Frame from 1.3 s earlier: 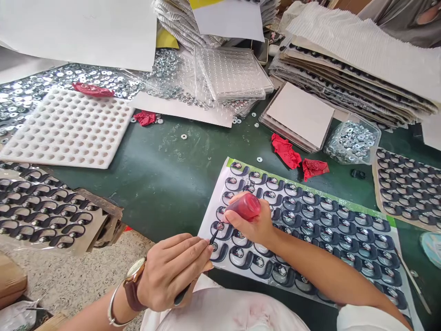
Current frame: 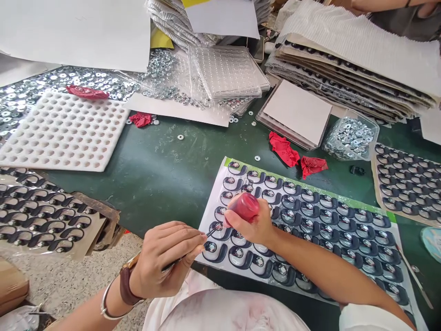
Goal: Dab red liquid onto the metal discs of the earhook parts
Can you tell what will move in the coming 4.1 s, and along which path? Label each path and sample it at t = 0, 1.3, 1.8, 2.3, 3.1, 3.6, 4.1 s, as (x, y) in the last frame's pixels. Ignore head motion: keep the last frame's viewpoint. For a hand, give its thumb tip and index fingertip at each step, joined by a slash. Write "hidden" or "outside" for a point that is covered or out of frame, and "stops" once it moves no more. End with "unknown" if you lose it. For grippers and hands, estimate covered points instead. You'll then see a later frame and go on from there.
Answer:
red squeeze bottle: (243, 208) (236, 237) (236, 232) (236, 230) (240, 233) stops
thin black tweezers: (188, 252) (184, 312) (182, 310) (181, 304) (179, 298) (174, 278) (173, 276)
left hand: (197, 246)/(208, 245) (190, 308)/(205, 297) (187, 302)/(204, 295) (186, 298)/(203, 291) (187, 290)/(203, 288) (188, 269)/(196, 273) (187, 269)/(196, 272)
right hand: (225, 214)/(232, 217) (217, 242)/(221, 234) (218, 238)/(223, 228) (218, 234)/(223, 230) (220, 235)/(226, 236) (220, 238)/(228, 239) (222, 237)/(227, 235)

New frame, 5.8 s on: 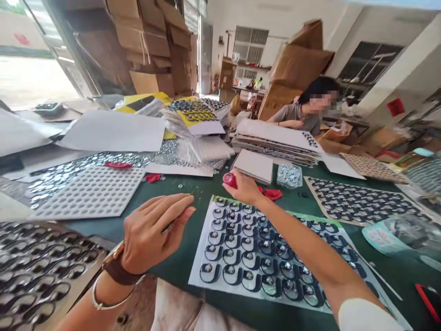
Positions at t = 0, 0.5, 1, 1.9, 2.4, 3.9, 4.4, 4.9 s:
red squeeze bottle: hidden (202, 189) (203, 191) (203, 191) (203, 191) (275, 186) (302, 175) (278, 180)
thin black tweezers: hidden hidden (194, 292) (201, 284) hidden hidden hidden hidden
crumpled red cloth: (251, 184) (251, 184) (254, 184) (218, 283) hidden (260, 182) stops
left hand: (188, 210)/(196, 200) (182, 282)/(195, 268) (190, 284)/(203, 271) (199, 275)/(206, 270) (199, 274)/(205, 272) unknown

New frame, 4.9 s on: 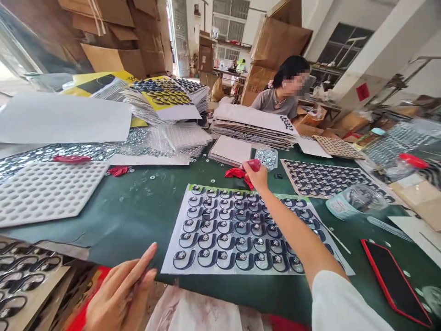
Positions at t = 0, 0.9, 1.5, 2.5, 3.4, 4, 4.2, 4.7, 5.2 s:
red squeeze bottle: (253, 166) (222, 171) (220, 178) (221, 175) (222, 176) (222, 177) (222, 172) (221, 185) (221, 185)
thin black tweezers: hidden (206, 197) hidden (209, 201) (201, 190) (197, 182) (197, 191) (204, 206) (203, 206)
left hand: (156, 267)/(162, 245) (210, 195)/(214, 191) (215, 200)/(216, 194) (213, 200)/(216, 193) (207, 189)/(212, 186) (202, 182)/(205, 182) (202, 191)/(206, 188) (208, 207)/(211, 203) (208, 206)/(211, 202)
right hand: (244, 164)/(245, 169) (215, 167)/(217, 174) (211, 178)/(213, 179) (212, 172)/(216, 179) (213, 174)/(216, 181) (212, 176)/(215, 178) (213, 173)/(216, 176) (210, 188)/(213, 188) (210, 186)/(213, 187)

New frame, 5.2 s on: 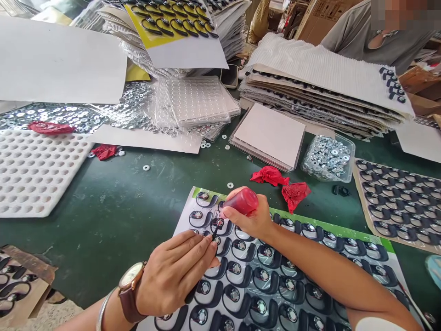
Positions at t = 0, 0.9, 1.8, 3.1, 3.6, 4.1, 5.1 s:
red squeeze bottle: (241, 202) (245, 200) (239, 208) (328, 207) (328, 212) (329, 218) (249, 214)
thin black tweezers: (204, 260) (200, 250) (189, 227) hidden hidden hidden outside
left hand: (212, 261)/(219, 250) (207, 250)/(218, 243) (200, 228)/(207, 228) unknown
right hand: (224, 210)/(229, 205) (228, 203)/(234, 210) (220, 222)/(228, 214) (342, 183)/(317, 209) unknown

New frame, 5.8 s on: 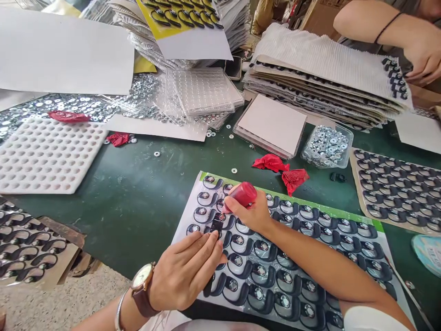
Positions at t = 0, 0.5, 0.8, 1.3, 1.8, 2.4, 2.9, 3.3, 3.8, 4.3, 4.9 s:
red squeeze bottle: (240, 196) (243, 194) (245, 195) (245, 194) (245, 196) (240, 202) (239, 216) (239, 218) (243, 211) (242, 211) (245, 214)
thin black tweezers: (211, 267) (212, 263) (212, 262) (211, 260) (201, 242) (196, 214) (199, 273) (205, 282) (203, 281) (200, 276) (194, 264)
left hand: (219, 257)/(224, 247) (219, 257)/(224, 245) (219, 257)/(224, 245) (219, 254)/(223, 243) (210, 239)/(217, 233) (207, 215)/(209, 215) (205, 276)/(211, 264) (213, 281)/(216, 270) (211, 279)/(215, 268) (209, 271)/(215, 263) (205, 260)/(211, 255)
right hand: (225, 199)/(229, 205) (228, 197)/(231, 203) (229, 196)/(233, 205) (230, 196)/(236, 206) (230, 198)/(234, 209) (224, 209)/(231, 207) (222, 224)/(229, 224) (220, 225)/(227, 222) (226, 215)/(230, 217) (225, 215)/(230, 223) (227, 218)/(233, 221)

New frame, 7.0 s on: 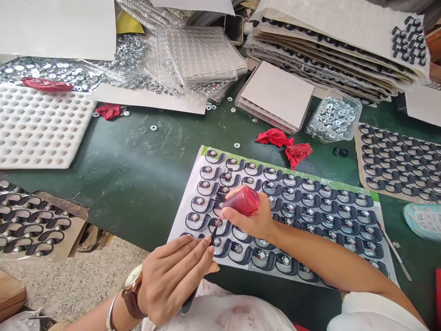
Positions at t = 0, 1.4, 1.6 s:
thin black tweezers: (200, 270) (191, 252) (188, 244)
left hand: (209, 262)/(214, 254) (203, 244)/(212, 242) (200, 237)/(208, 236)

